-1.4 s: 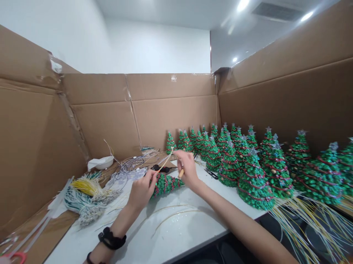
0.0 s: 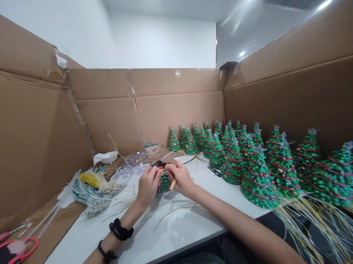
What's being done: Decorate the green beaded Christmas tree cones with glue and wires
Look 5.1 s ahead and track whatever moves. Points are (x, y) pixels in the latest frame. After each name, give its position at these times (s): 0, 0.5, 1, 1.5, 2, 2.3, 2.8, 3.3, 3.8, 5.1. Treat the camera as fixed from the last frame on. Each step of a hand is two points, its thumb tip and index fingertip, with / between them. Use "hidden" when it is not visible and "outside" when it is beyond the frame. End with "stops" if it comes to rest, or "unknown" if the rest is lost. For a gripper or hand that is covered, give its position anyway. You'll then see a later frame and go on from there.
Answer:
wooden-handled awl: (173, 184) (174, 184) (173, 183) (176, 180) (173, 185) (172, 184) (173, 183) (172, 187) (179, 177) (179, 178)
yellow and white light wire: (164, 170) (161, 173) (135, 202) (141, 208) (142, 211) (146, 210) stops
left hand: (161, 170)/(160, 179) (152, 164)/(155, 176) (157, 176)/(150, 193) (163, 171)/(157, 189) (162, 172)/(159, 188) (162, 173)/(159, 189) (163, 178)/(160, 186) (167, 179)/(165, 185) (162, 183)/(161, 190) (161, 181)/(160, 189)
right hand: (168, 173)/(163, 172) (168, 172)/(164, 171) (166, 176)/(166, 179) (170, 175)/(170, 177) (170, 176)/(170, 180) (170, 175)/(172, 180) (175, 180)/(168, 173) (173, 182)/(165, 174) (175, 171)/(176, 173) (173, 171)/(175, 174)

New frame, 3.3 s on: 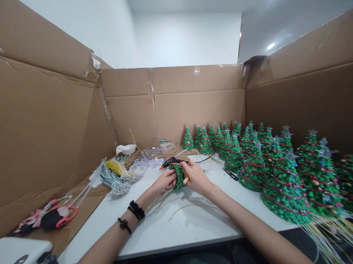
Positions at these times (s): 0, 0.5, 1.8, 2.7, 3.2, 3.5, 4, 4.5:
wooden-handled awl: (185, 181) (193, 173) (192, 174) (189, 178) (193, 174) (193, 172) (189, 176) (184, 182)
right hand: (187, 177)/(179, 169) (189, 166)/(190, 168) (187, 166)/(188, 169) (184, 170)/(185, 173) (187, 168)/(187, 172) (186, 168)/(192, 174) (183, 169)/(186, 171) (179, 172)/(183, 176)

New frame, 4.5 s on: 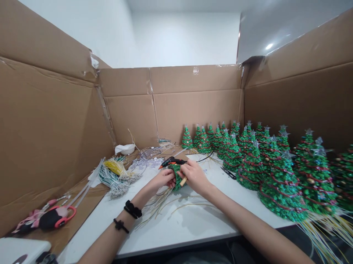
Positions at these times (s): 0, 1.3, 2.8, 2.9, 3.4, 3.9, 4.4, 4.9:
black and orange glue gun: (172, 161) hidden (177, 155) (174, 155) (189, 155) (187, 158) stops
wooden-handled awl: (183, 181) hidden hidden hidden (198, 156) (195, 158) stops

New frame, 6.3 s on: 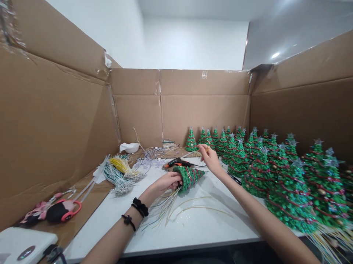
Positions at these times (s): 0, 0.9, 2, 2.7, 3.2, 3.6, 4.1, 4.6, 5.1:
wooden-handled awl: (202, 156) (199, 168) (197, 168) (199, 166) (212, 161) (212, 161) (213, 169) (211, 170) (209, 170)
left hand: (183, 180)/(181, 183) (182, 179)/(181, 182) (183, 178)/(182, 182) (183, 177)/(180, 180) (184, 176)/(180, 180) (184, 178)/(179, 180) (181, 174)/(180, 179) (185, 173)/(182, 180) (185, 173)/(183, 180)
right hand: (200, 145)/(196, 148) (189, 170)/(186, 165) (186, 170)/(186, 166) (192, 161)/(190, 162) (202, 154)/(197, 163) (202, 154)/(197, 164) (199, 160)/(195, 171) (197, 161)/(194, 172) (196, 161)/(192, 172)

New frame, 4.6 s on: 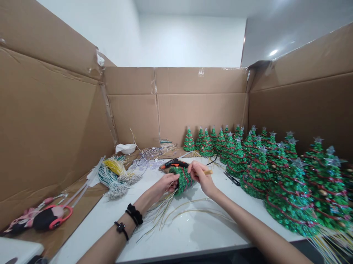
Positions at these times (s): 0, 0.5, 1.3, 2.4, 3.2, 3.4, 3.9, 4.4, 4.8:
black and orange glue gun: (173, 163) (173, 163) (173, 163) (173, 163) (173, 163) (173, 163) (174, 160) (182, 140) (181, 142)
wooden-handled awl: (208, 172) (206, 172) (206, 169) (208, 174) (222, 148) (197, 145) (182, 161) (188, 147) (189, 147)
left hand: (181, 175)/(179, 182) (182, 175)/(179, 183) (183, 175)/(180, 181) (182, 174)/(179, 182) (175, 169)/(173, 177) (168, 167)/(167, 172) (170, 174)/(170, 170) (170, 167)/(167, 167) (173, 163)/(171, 164)
right hand: (193, 163)/(190, 174) (192, 163)/(189, 175) (193, 159)/(190, 172) (193, 163)/(190, 176) (213, 140)/(205, 146) (193, 143)/(190, 146) (180, 165)/(181, 164) (186, 147)/(187, 148) (187, 148)/(188, 148)

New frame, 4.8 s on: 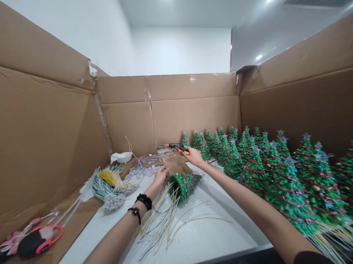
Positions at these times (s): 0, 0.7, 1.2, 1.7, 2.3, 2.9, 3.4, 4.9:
black and orange glue gun: (178, 147) (173, 165) (176, 164) stops
wooden-handled awl: (186, 153) (178, 165) (197, 160) (196, 168) (194, 175) (193, 176) (194, 175) (196, 182)
thin wire with white connector: hidden (158, 173) (160, 168) (166, 173) (176, 168) (181, 170) stops
left hand: (170, 170)/(169, 170) (162, 175)/(159, 172) (161, 174)/(162, 167) (166, 175)/(168, 173) (176, 171)/(175, 169) (181, 173)/(182, 169) (181, 173)/(183, 167) (181, 171)/(181, 163)
right hand: (184, 153)/(185, 153) (176, 169)/(177, 167) (193, 152)/(192, 157) (193, 161)/(191, 166) (185, 168)/(182, 170) (184, 169)/(186, 175) (184, 168)/(184, 172) (185, 171)/(180, 169)

